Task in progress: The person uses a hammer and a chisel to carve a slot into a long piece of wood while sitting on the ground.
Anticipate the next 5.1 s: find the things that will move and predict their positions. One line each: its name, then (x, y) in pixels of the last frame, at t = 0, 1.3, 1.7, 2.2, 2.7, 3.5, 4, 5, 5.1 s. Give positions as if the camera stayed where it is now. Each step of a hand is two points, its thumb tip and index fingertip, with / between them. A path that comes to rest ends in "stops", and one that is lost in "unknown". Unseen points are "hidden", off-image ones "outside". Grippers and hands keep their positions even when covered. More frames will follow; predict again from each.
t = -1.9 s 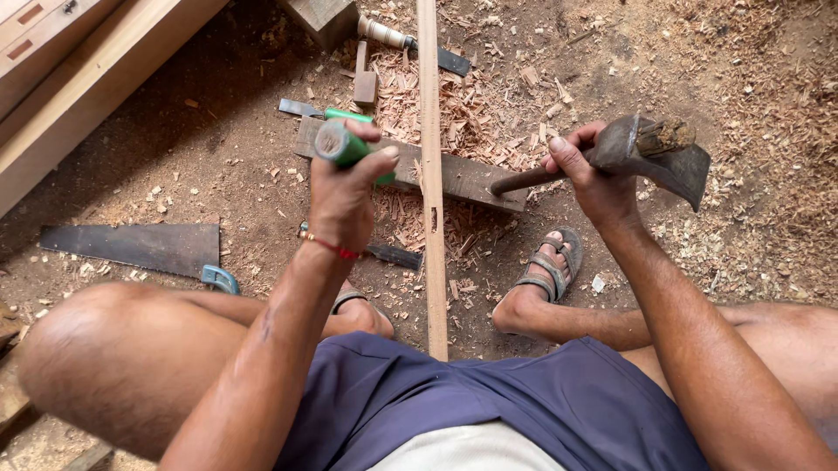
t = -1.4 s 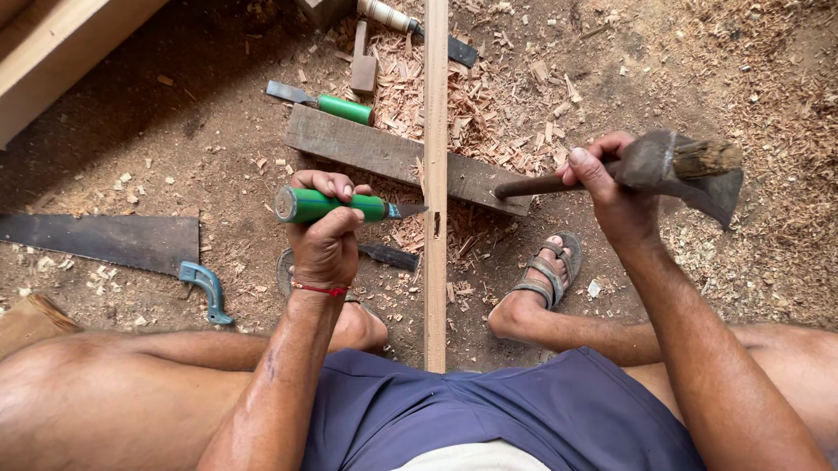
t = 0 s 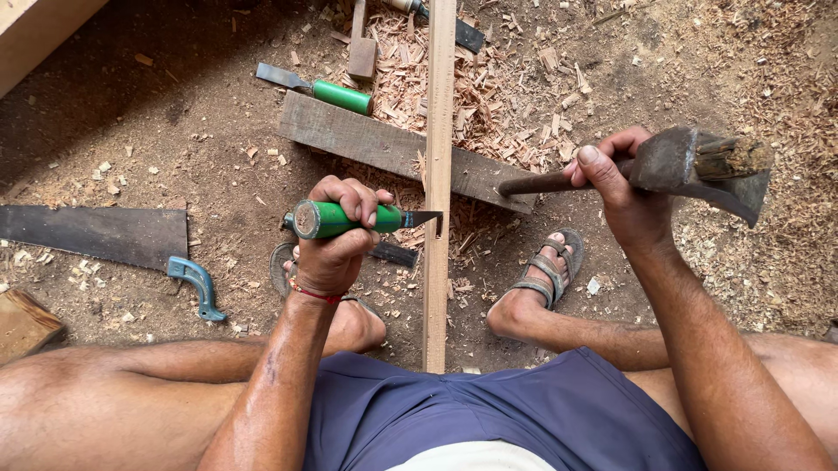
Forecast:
green-handled narrow chisel: (364, 218) hidden hidden hidden (408, 203) (453, 133) (509, 170) (528, 213) (528, 214)
adze hammer with wooden handle: (663, 164) (525, 216) (509, 220) (480, 211) (616, 236) (631, 215) (634, 212) (661, 210) (660, 210)
left hand: (376, 239)/(350, 212) (458, 208)/(451, 192) (466, 211)/(462, 195) (464, 206)/(459, 204) (475, 204)/(447, 190) (510, 164)/(490, 139) (521, 210)/(539, 163) (525, 250)/(553, 201) (522, 249)/(558, 196)
right hand: (586, 151)/(598, 155) (498, 238)/(510, 233) (505, 226)/(508, 225) (501, 224)/(519, 219) (547, 213)/(567, 206) (555, 194)/(580, 195) (554, 193)/(579, 191) (579, 186)/(601, 182) (576, 186)/(597, 184)

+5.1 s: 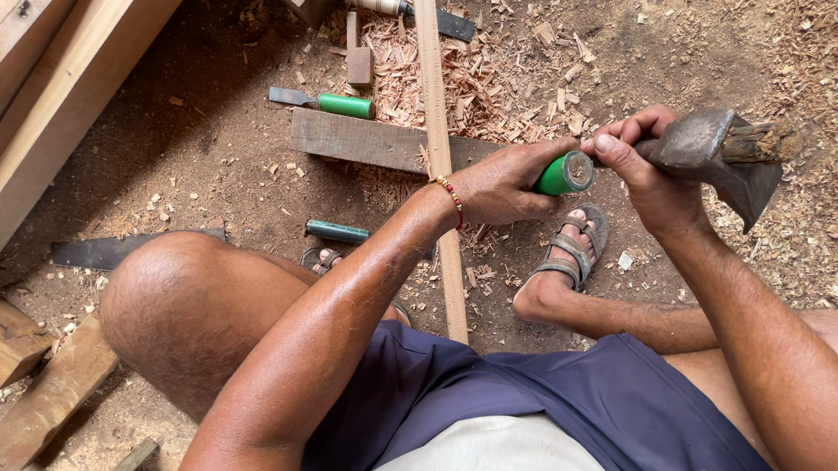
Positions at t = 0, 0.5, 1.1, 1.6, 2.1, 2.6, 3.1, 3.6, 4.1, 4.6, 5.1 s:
green-handled narrow chisel: (560, 175) (563, 181) (561, 182) (575, 187) (585, 177) (582, 180) (577, 180) (575, 182) (568, 183) (548, 188) (526, 195)
adze hammer with wooden handle: (694, 148) (686, 147) (691, 183) (804, 192) (788, 165) (776, 159) (761, 161) (761, 164) (744, 185) (761, 231) (645, 202)
left hand: (561, 210)/(588, 153) (560, 212)/(600, 141) (547, 220)/(595, 156) (557, 219)/(605, 162) (576, 212)/(619, 150) (571, 217)/(614, 157) (563, 215)/(605, 164) (563, 217)/(603, 169) (552, 221)/(598, 164) (539, 227)/(579, 184) (555, 231)/(582, 192)
right hand: (604, 142)/(625, 136) (596, 144)/(616, 137) (631, 197)/(643, 187) (705, 183)/(727, 192) (691, 169)/(707, 187) (681, 172)/(696, 187) (663, 178)/(691, 178) (657, 183)/(683, 180) (660, 206)/(680, 175) (660, 209)/(679, 192) (614, 220)/(630, 208)

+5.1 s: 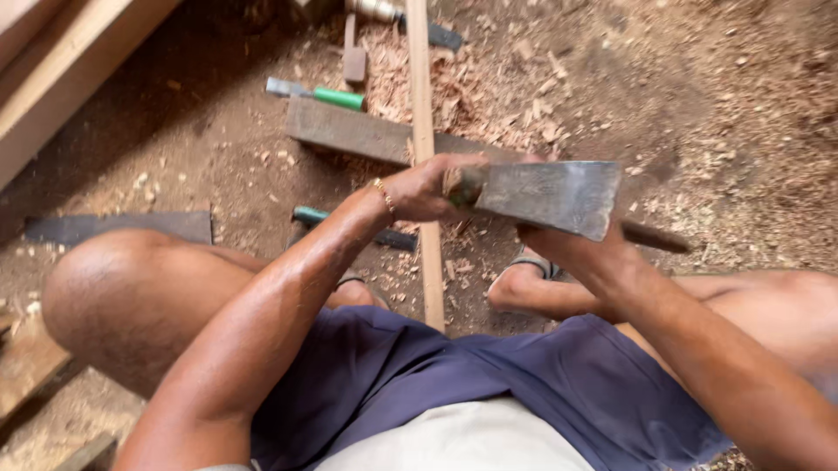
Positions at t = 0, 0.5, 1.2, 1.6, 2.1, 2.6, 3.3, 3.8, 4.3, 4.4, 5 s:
green-handled narrow chisel: (461, 192) hidden hidden (341, 129) (317, 162) stops
adze hammer with wooden handle: (550, 196) (529, 217) (523, 197) (586, 161) (586, 134) (583, 132) (591, 130) (589, 115) (561, 126) (560, 127) (578, 141)
dark teal chisel with mushroomed wooden end: (317, 216) (317, 216) (317, 216) (317, 216) (343, 235) (354, 199) (469, 120) (401, 137) (369, 180) (370, 177) (369, 162)
left hand: (480, 223)/(504, 188) (469, 224)/(492, 195) (458, 214)/(469, 171) (313, 60)/(303, 70) (309, 212)/(295, 230) (343, 166)/(325, 156) (470, 145)/(487, 100) (441, 158)/(421, 122) (421, 181)/(399, 176) (420, 178)/(399, 172) (412, 174)/(392, 142)
right hand: (526, 212)/(537, 201) (499, 210)/(515, 200) (491, 193)/(514, 186) (520, 153)/(537, 151) (525, 121)/(535, 129) (520, 127)/(530, 131) (532, 125)/(541, 124) (525, 116)/(532, 117) (501, 132)/(510, 131) (499, 136)/(510, 133) (510, 137)/(521, 140)

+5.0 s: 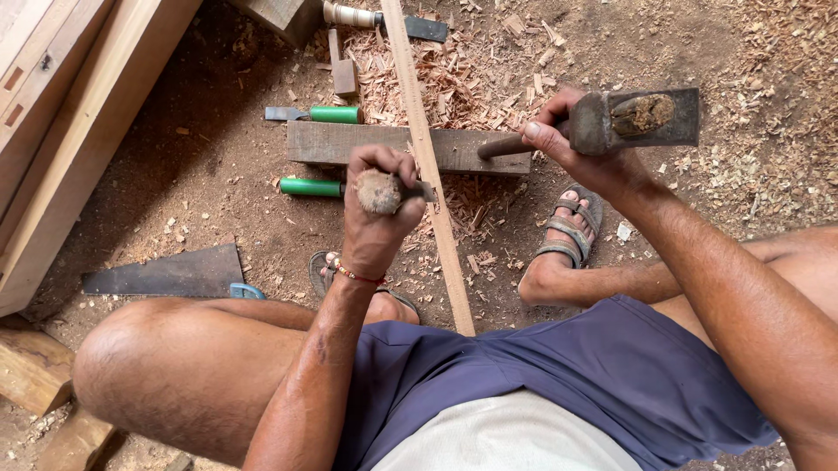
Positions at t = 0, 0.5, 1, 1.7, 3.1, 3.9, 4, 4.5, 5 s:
adze hammer with wooden handle: (602, 124) (597, 127) (598, 127) (592, 135) (470, 188) (470, 230) (523, 208) (819, 71) (822, 67)
dark teal chisel with mushroomed wooden end: (381, 192) (384, 211) (387, 211) (405, 231) hidden hidden hidden (405, 245) (420, 264)
left hand: (426, 200)/(399, 173) (419, 221)/(410, 209) (422, 221)/(413, 210) (436, 239)/(428, 226) (472, 210)/(458, 171) (461, 191)/(458, 179) (462, 193)/(458, 178) (441, 205)/(433, 197) (446, 251)/(440, 246)
right hand: (525, 134)/(538, 134) (526, 137)/(537, 133) (525, 136)/(537, 134) (515, 143)/(537, 138) (490, 181)/(496, 158) (497, 205)/(506, 195) (510, 219)/(519, 196) (724, 73)/(765, 73) (691, 73)/(753, 71)

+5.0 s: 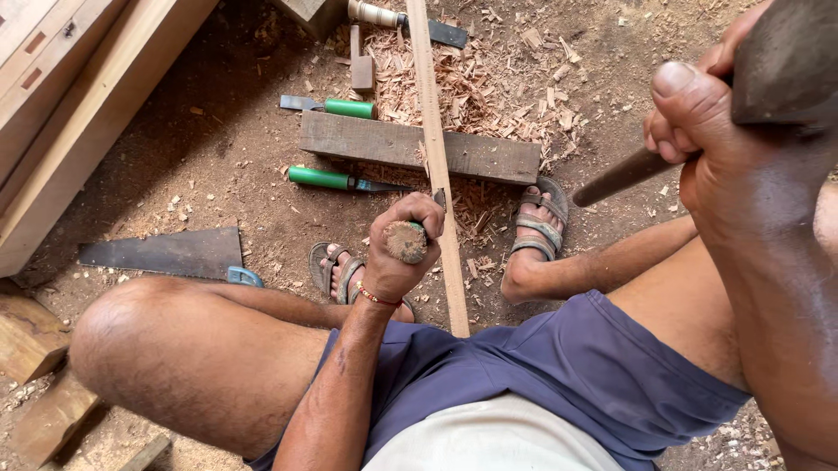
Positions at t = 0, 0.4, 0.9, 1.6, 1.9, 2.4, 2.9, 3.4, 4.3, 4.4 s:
adze hammer with wooden handle: (773, 81) (743, 81) (702, 92) (493, 202) (466, 196) (447, 198) (585, 186) (566, 178) (484, 223) (510, 229)
dark teal chisel with mushroomed wooden end: (407, 241) (408, 243) (408, 240) hidden hidden hidden (429, 191) (412, 191) hidden hidden
left hand: (435, 243)/(428, 235) (437, 247)/(431, 238) (438, 246)/(432, 235) (471, 217)/(457, 183) (467, 203)/(456, 171) (456, 187)/(452, 173) (451, 208)/(448, 194) (438, 207)/(434, 191) (476, 204)/(469, 188) (471, 204)/(464, 184)
right hand: (663, 82)/(715, 82) (624, 91)/(668, 89) (580, 129)/(616, 98) (440, 202)/(440, 187) (461, 167)/(459, 165) (466, 167)/(465, 164) (496, 222)/(502, 151) (502, 211)/(492, 151) (456, 186)/(462, 178) (464, 234)/(466, 188)

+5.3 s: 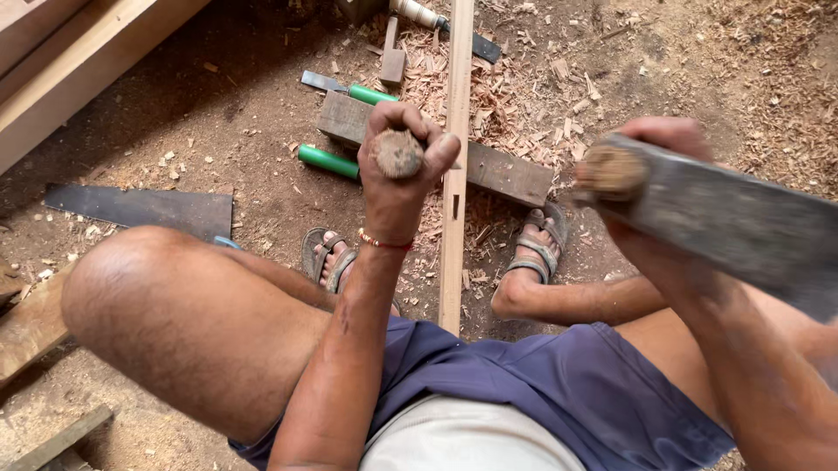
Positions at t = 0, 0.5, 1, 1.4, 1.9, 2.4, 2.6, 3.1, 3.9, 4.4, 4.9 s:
adze hammer with wooden handle: (687, 203) (684, 156) (620, 168) (601, 190) (600, 189) (510, 201) (513, 217) (508, 197) (520, 181) (568, 173) (633, 136)
dark teal chisel with mushroomed wooden end: (397, 154) (415, 168) (430, 180) (438, 187) (435, 192) hidden hidden hidden hidden (425, 171) (427, 162)
left hand: (451, 145)/(427, 134) (462, 172)/(442, 164) (472, 183)/(456, 174) (476, 196)/(463, 180) (477, 206)/(466, 182) (477, 204)/(470, 190) (474, 206)/(464, 192) (488, 206)/(480, 190) (481, 212)/(472, 200) (470, 189)/(459, 168) (456, 183)/(453, 153)
right hand: (581, 202)/(622, 151) (575, 166)/(599, 144) (533, 188)/(557, 147) (481, 238)/(513, 143) (493, 232)/(511, 174) (473, 237)/(492, 157) (484, 229)/(497, 155) (489, 193)/(501, 175) (470, 215)/(488, 163) (542, 157)/(538, 140) (564, 182)/(584, 158)

